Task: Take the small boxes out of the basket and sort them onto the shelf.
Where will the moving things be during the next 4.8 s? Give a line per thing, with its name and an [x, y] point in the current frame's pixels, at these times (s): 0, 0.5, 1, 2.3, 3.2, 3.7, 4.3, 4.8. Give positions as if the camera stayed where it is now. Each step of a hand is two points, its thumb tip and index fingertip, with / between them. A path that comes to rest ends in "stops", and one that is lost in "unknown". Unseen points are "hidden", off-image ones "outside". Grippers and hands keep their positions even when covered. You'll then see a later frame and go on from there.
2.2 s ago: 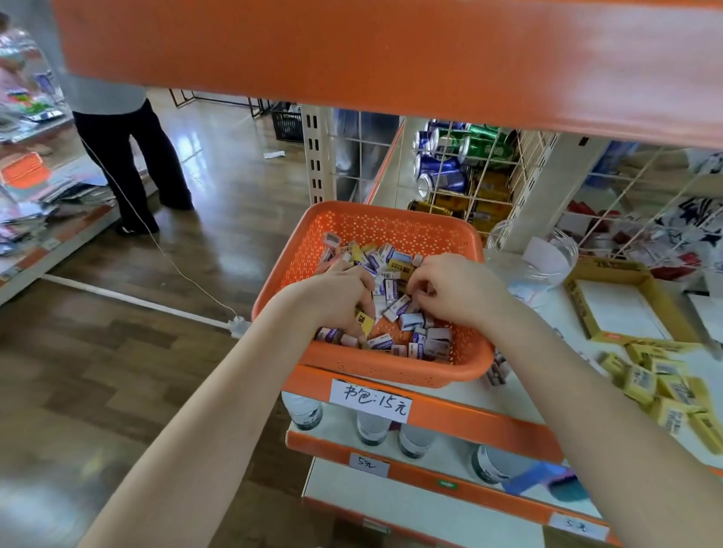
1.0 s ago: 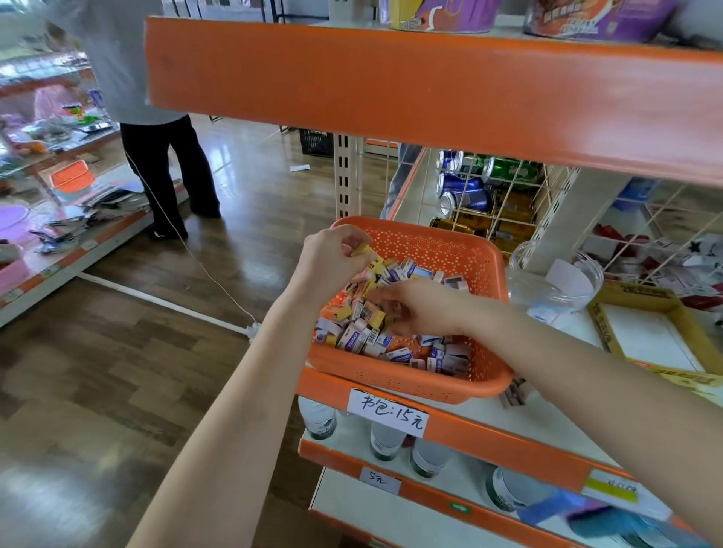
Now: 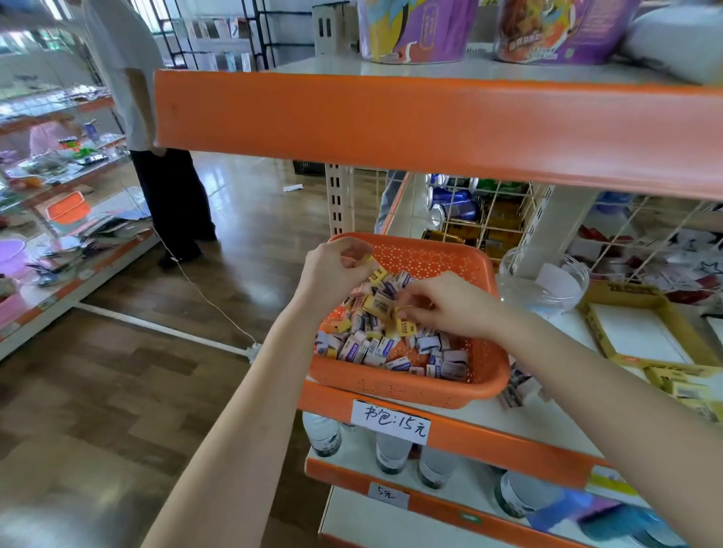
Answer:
small yellow box: [374, 270] [552, 297] [657, 372] hidden hidden hidden hidden hidden
small yellow box: [403, 322] [591, 299] outside hidden hidden hidden hidden hidden
small yellow box: hidden hidden hidden hidden [378, 312] [370, 278] [518, 263] [706, 374]
small white and blue box: hidden hidden hidden hidden hidden [423, 308] [559, 284] outside
left hand: [378, 260]/[376, 249] [566, 285]/[547, 281] [643, 356]/[660, 357] [391, 298]/[401, 286] [374, 317]/[380, 296] [372, 285]/[370, 262] [517, 272]/[522, 253] [699, 385]/[710, 365]
right hand: [399, 311]/[396, 310] [598, 281]/[589, 272] outside [440, 307]/[422, 293] [434, 320]/[417, 310] [427, 305]/[424, 299] [572, 296]/[567, 283] outside

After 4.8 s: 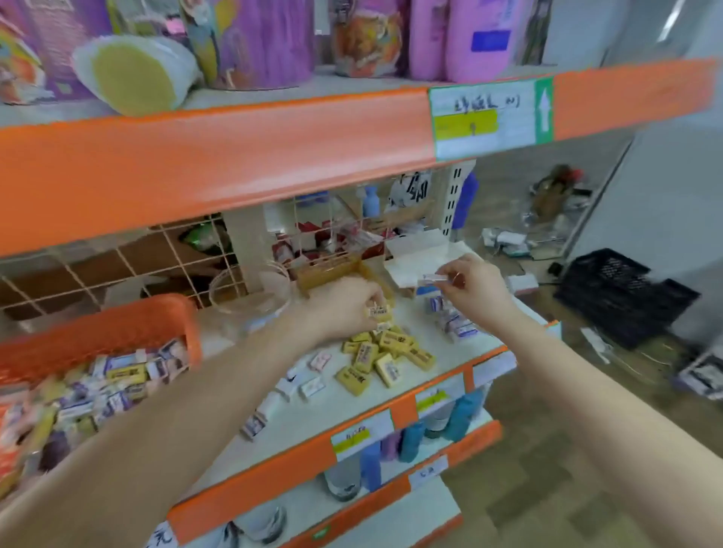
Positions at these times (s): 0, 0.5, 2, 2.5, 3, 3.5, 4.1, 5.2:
small white and blue box: [434, 279] [467, 293] hidden hidden hidden hidden hidden hidden
small white and blue box: hidden hidden hidden [25, 416] [4, 410] [196, 297] [419, 293] hidden
small white and blue box: hidden hidden [73, 413] [82, 421] [78, 381] [245, 287] [465, 295] hidden
left hand: [378, 321]/[381, 302] [378, 314]/[387, 303] [43, 449]/[38, 389] [26, 423]/[32, 385] [12, 419]/[27, 382] [201, 308]/[209, 278] [419, 301]/[427, 286] [317, 272]/[323, 260]
right hand: [441, 282]/[437, 277] [468, 292]/[455, 279] [88, 405]/[61, 388] [93, 421]/[75, 409] [89, 382]/[89, 372] [252, 296]/[249, 288] [472, 303]/[469, 291] [353, 286]/[347, 282]

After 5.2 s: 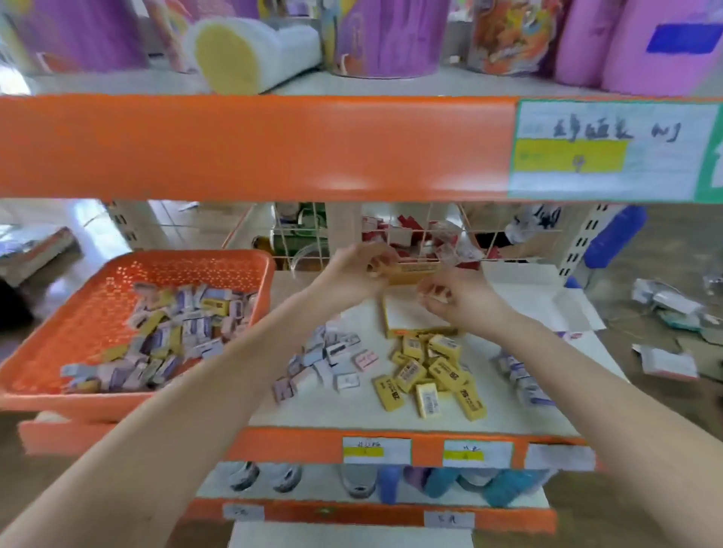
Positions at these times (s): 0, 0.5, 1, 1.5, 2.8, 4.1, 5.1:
small white and blue box: hidden hidden hidden [167, 326] [215, 261] [532, 371] hidden
small white and blue box: hidden hidden hidden [191, 315] [262, 242] [601, 409] hidden
left hand: [389, 273]/[399, 262] [144, 323]/[152, 303] [156, 319]/[166, 298] [162, 349]/[177, 308] [223, 272]/[238, 252] [522, 389]/[570, 357] [166, 294]/[182, 271]
right hand: [421, 298]/[417, 293] [223, 302]/[212, 295] [203, 317]/[193, 301] [196, 320]/[193, 309] [259, 250]/[250, 238] [584, 413]/[575, 389] [220, 289]/[211, 280]

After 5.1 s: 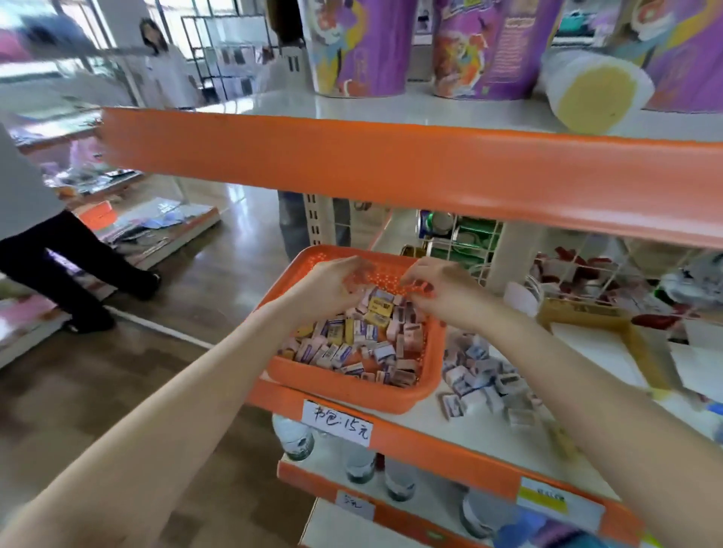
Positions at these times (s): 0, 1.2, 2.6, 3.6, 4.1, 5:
small yellow box: [349, 330] [350, 327] [674, 395] hidden hidden hidden
small white and blue box: hidden [366, 329] outside hidden hidden hidden
left hand: [362, 290]/[375, 271] [353, 339]/[352, 309] [668, 411]/[692, 390] [528, 317]/[545, 305] [353, 324]/[368, 310] [385, 360]/[383, 335]
right hand: [408, 295]/[399, 285] [361, 346]/[378, 335] outside [557, 313]/[554, 285] [393, 300]/[385, 286] [395, 332]/[397, 323]

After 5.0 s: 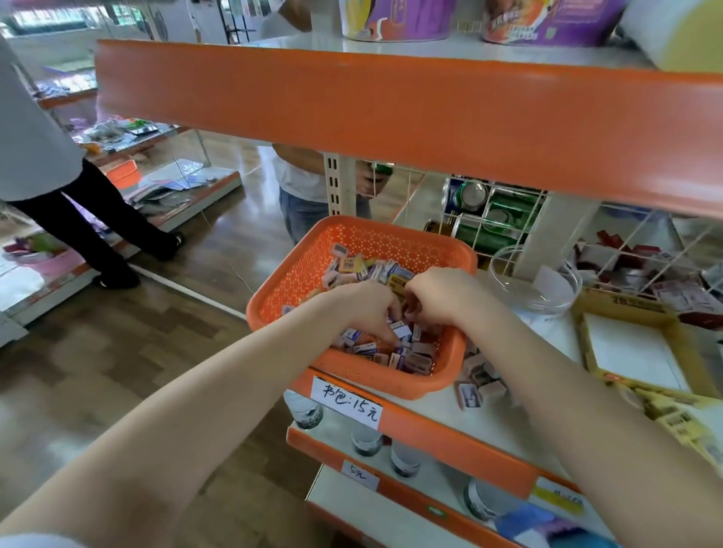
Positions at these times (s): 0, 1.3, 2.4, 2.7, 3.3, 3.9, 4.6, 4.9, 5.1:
small white box: hidden [378, 310] [520, 328] [512, 322] hidden hidden hidden hidden hidden
small pinkish white box: hidden [406, 317] [544, 336] [534, 338] [517, 374] hidden hidden hidden hidden
left hand: [400, 342]/[400, 315] [369, 310]/[384, 301] [511, 339]/[512, 337] [506, 313]/[515, 314] [502, 293]/[514, 295] [409, 273]/[421, 275] [413, 297]/[421, 277] [416, 311]/[419, 279] [406, 307]/[411, 290]
right hand: [413, 313]/[416, 304] [414, 317]/[392, 305] [547, 349]/[540, 337] [529, 334]/[526, 327] [513, 383]/[500, 371] [490, 306]/[485, 308] [454, 268]/[434, 264] [439, 293]/[435, 292] [437, 303]/[439, 296]

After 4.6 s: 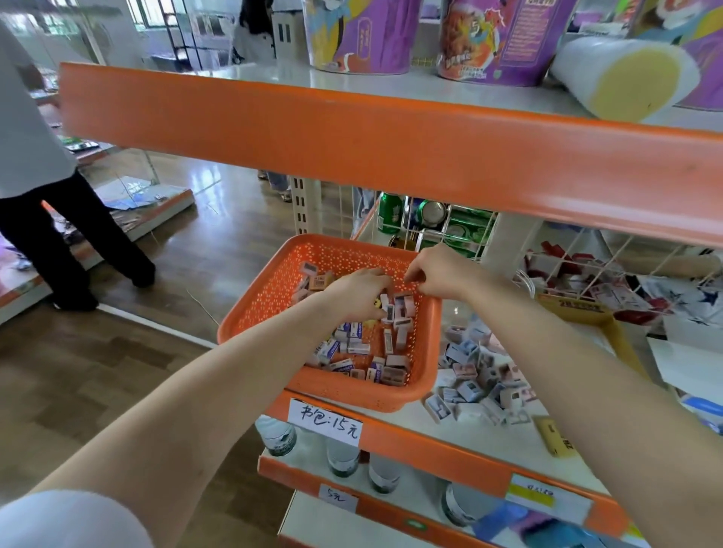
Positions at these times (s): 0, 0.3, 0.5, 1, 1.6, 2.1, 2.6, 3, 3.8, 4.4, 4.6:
bunch of small pastel boxes: hidden hidden [373, 304] [361, 326] [358, 328] [365, 323] [379, 330] [373, 324] [428, 273] [477, 342] [468, 360]
bunch of small pastel boxes: hidden hidden hidden [392, 317] [394, 321] [394, 316] [395, 294] [393, 288] [496, 290] [513, 359] [495, 390]
left hand: [384, 311]/[391, 292] [388, 324]/[388, 293] [379, 321]/[382, 305] [364, 343]/[380, 327] [360, 347]/[372, 333] [365, 331]/[374, 315] [378, 347]/[398, 318] [376, 349]/[389, 319] [429, 285]/[431, 275] [463, 355]/[475, 344] [468, 341]/[477, 331]
right hand: [421, 282]/[403, 278] [409, 305]/[405, 305] [408, 315]/[409, 309] [394, 331]/[383, 307] [392, 339]/[391, 315] [396, 334]/[392, 323] [405, 297]/[399, 296] [396, 288]/[394, 290] [478, 300]/[474, 278] [513, 361]/[502, 327] [516, 376]/[491, 331]

